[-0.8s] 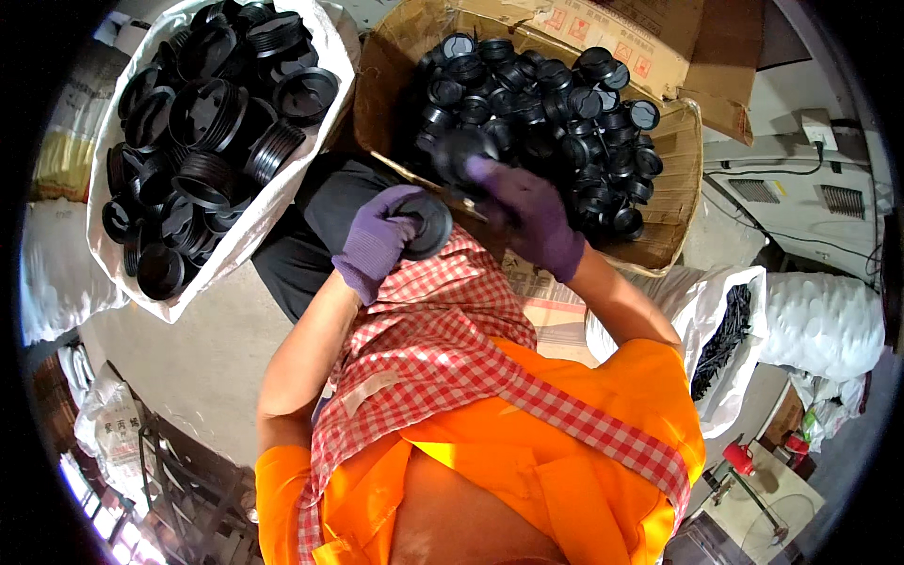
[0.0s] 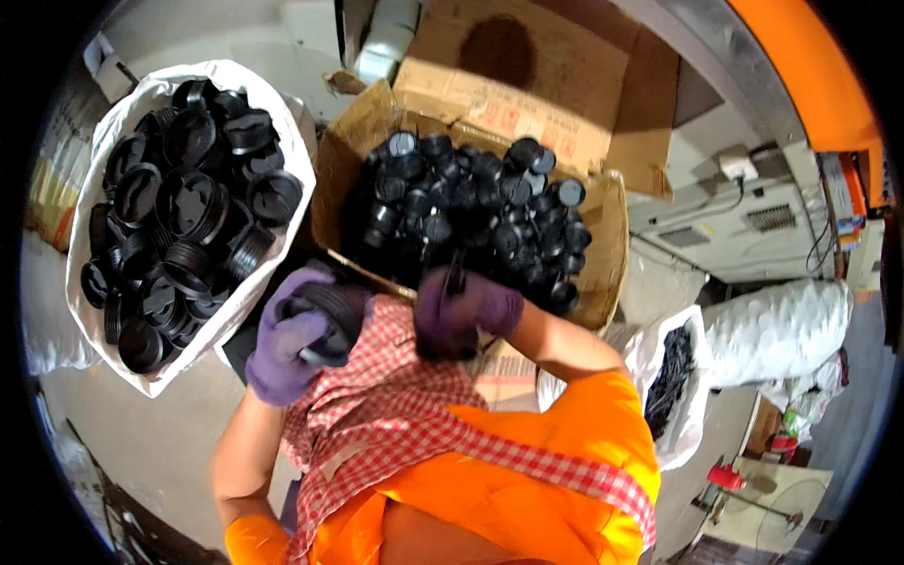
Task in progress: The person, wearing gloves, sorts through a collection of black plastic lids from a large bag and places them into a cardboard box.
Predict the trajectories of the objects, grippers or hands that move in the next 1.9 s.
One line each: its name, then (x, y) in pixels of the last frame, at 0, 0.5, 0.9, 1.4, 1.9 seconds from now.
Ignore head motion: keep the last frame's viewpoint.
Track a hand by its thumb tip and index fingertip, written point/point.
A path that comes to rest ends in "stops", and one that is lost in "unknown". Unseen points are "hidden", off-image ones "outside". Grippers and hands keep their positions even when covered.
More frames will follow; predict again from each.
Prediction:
stack of black plastic lids: (323, 319) (397, 327) (155, 294) (111, 252) hidden
large white bag of black lids: (186, 219) (186, 219) (186, 219) (186, 219) (185, 240)
left hand: (326, 332)/(349, 290) (381, 315)/(410, 283) (158, 292)/(119, 236) (104, 243)/(84, 225) (92, 326)/(103, 314)
right hand: (444, 331)/(427, 338) (585, 271)/(591, 256) (700, 344)/(720, 342) (387, 201)/(389, 178) (287, 176)/(286, 165)

